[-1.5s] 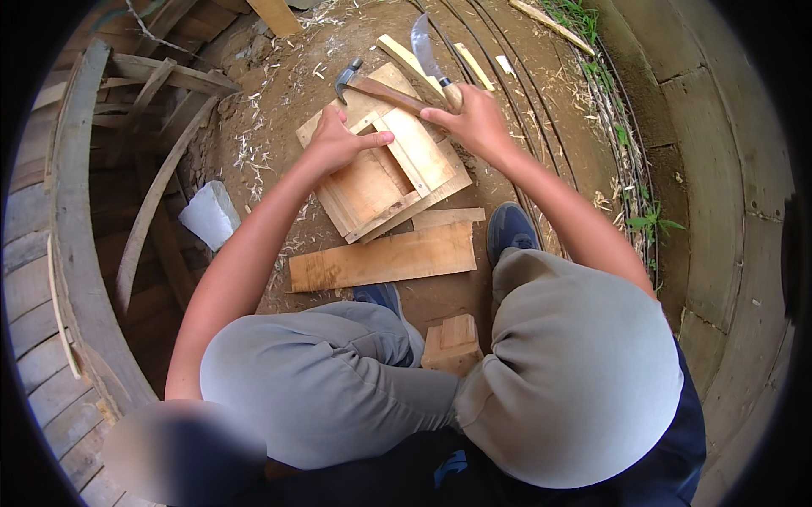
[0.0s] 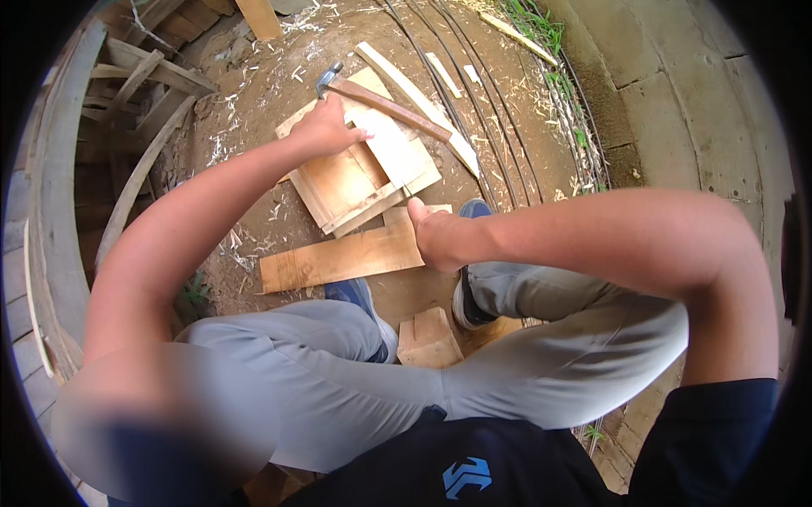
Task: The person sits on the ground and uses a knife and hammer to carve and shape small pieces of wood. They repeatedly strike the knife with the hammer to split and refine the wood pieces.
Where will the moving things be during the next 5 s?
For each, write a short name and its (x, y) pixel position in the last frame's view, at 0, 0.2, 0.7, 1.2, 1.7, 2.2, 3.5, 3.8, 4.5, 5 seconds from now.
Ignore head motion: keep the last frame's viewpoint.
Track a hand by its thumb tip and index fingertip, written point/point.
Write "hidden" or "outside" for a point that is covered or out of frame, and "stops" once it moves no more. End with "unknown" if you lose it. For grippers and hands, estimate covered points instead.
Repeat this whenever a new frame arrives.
curved-blade knife: (409, 195) (417, 199) (414, 185) (437, 165) (435, 181) (413, 189) (412, 193) (411, 193) (407, 184) (414, 187)
right hand: (455, 258)/(415, 217) (441, 253)/(422, 211) (443, 221)/(432, 199) (455, 188)/(462, 184) (448, 197)/(455, 196) (433, 221)/(435, 219) (433, 221)/(430, 218) (431, 220)/(428, 219) (427, 226)/(424, 221) (438, 222)/(435, 214)

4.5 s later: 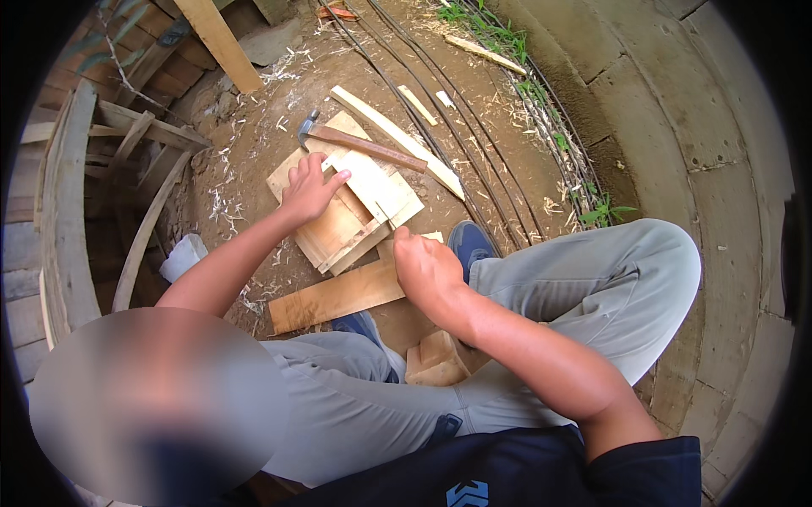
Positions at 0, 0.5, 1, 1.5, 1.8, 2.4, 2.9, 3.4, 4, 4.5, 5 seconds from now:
left hand: (348, 174)/(322, 156) (349, 174)/(322, 156) (349, 174)/(322, 156) (352, 173)/(324, 157) (353, 173)/(325, 158) (352, 175)/(344, 168) (353, 175)/(358, 172) (360, 179)/(359, 170) (357, 181)/(358, 168) (333, 178)/(345, 151) (315, 151)/(328, 125)

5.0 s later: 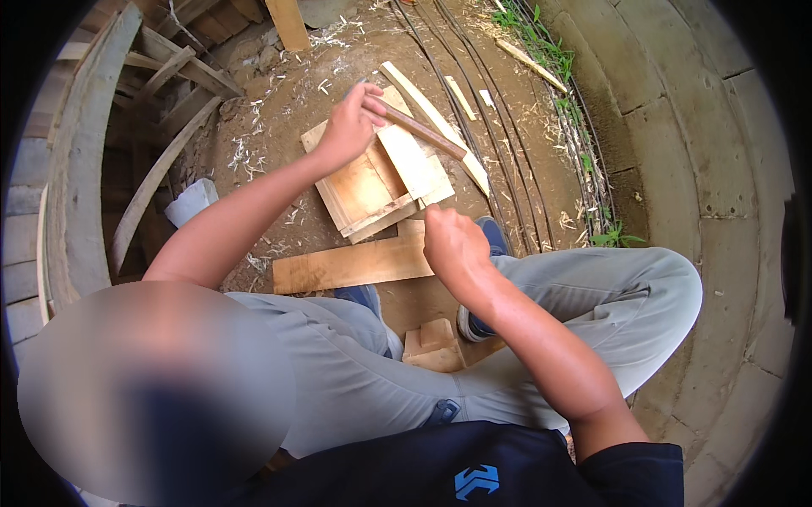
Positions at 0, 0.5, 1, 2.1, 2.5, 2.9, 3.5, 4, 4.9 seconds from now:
curved-blade knife: (422, 203) (424, 204) (425, 206) (425, 204) (428, 208) (427, 208) (435, 214) (430, 212) (426, 212)
left hand: (362, 116)/(380, 95) (391, 163)/(397, 157) (419, 220)/(425, 199) (391, 213)/(366, 133) stops
right hand: (440, 231)/(438, 229) (442, 231)/(439, 229) (438, 233)/(438, 229) (440, 228)/(441, 226) (449, 228)/(446, 226) (442, 242)/(440, 246) (453, 263)/(460, 241) (450, 274)/(456, 233) (444, 275)/(440, 239)

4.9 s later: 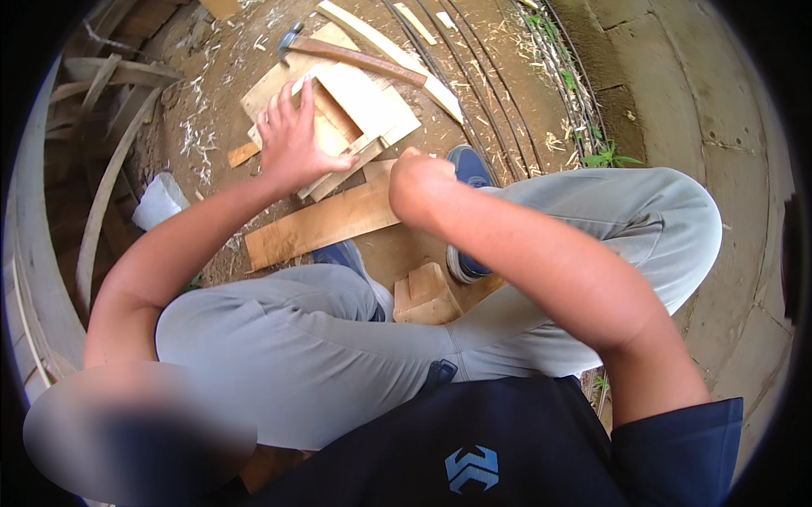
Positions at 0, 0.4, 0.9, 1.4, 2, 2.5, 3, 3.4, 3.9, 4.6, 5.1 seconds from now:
curved-blade knife: (390, 151) (386, 148) (387, 150) (383, 145) (378, 130) (381, 135) (378, 143) (407, 151) (402, 81) (377, 92) (355, 90)
right hand: (422, 218)/(411, 178) (416, 233)/(403, 192) (412, 238)/(397, 179) (414, 229)/(395, 190) (414, 218)/(403, 205) (423, 218)/(408, 203) (412, 221)/(399, 193) (430, 181)/(434, 166) (429, 123)/(442, 111) (397, 106)/(400, 118) (372, 107)/(384, 116)

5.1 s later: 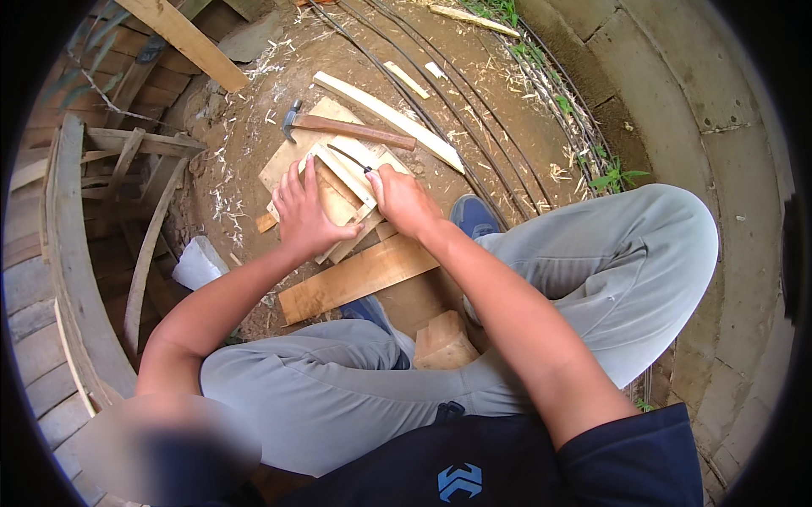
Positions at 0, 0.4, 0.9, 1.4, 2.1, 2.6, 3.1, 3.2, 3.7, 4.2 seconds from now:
curved-blade knife: (355, 161) (382, 164) (427, 193) (433, 197) (390, 165) (354, 157) (353, 163) (355, 166) (367, 174) (382, 186)
right hand: (372, 176)/(386, 181) (392, 177)/(398, 183) (443, 209)/(434, 237) (439, 215)/(432, 244) (401, 185)/(409, 202) (367, 171)/(385, 176) (365, 175)/(382, 181) (366, 177)/(381, 180) (382, 189)/(392, 194) (393, 195)/(407, 200)

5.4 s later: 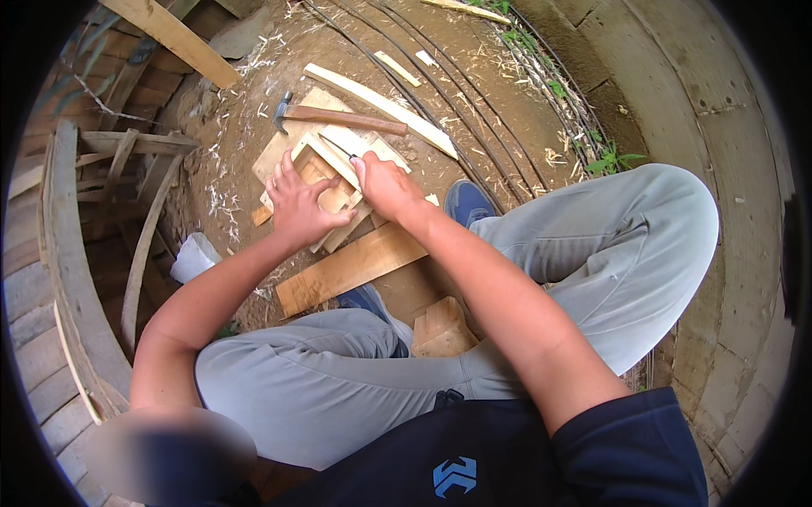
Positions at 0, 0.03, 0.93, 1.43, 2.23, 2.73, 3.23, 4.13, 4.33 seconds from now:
curved-blade knife: (344, 152) (344, 152) (355, 162) (361, 163) (348, 160) (353, 164) (349, 159) (391, 196) (377, 162)
right hand: (355, 160)/(369, 167) (355, 160)/(369, 168) (369, 174)/(380, 181) (376, 176)/(387, 181) (363, 170)/(374, 180) (366, 175)/(379, 184) (361, 168)/(373, 182) (406, 210)/(421, 224) (395, 183)/(407, 198)

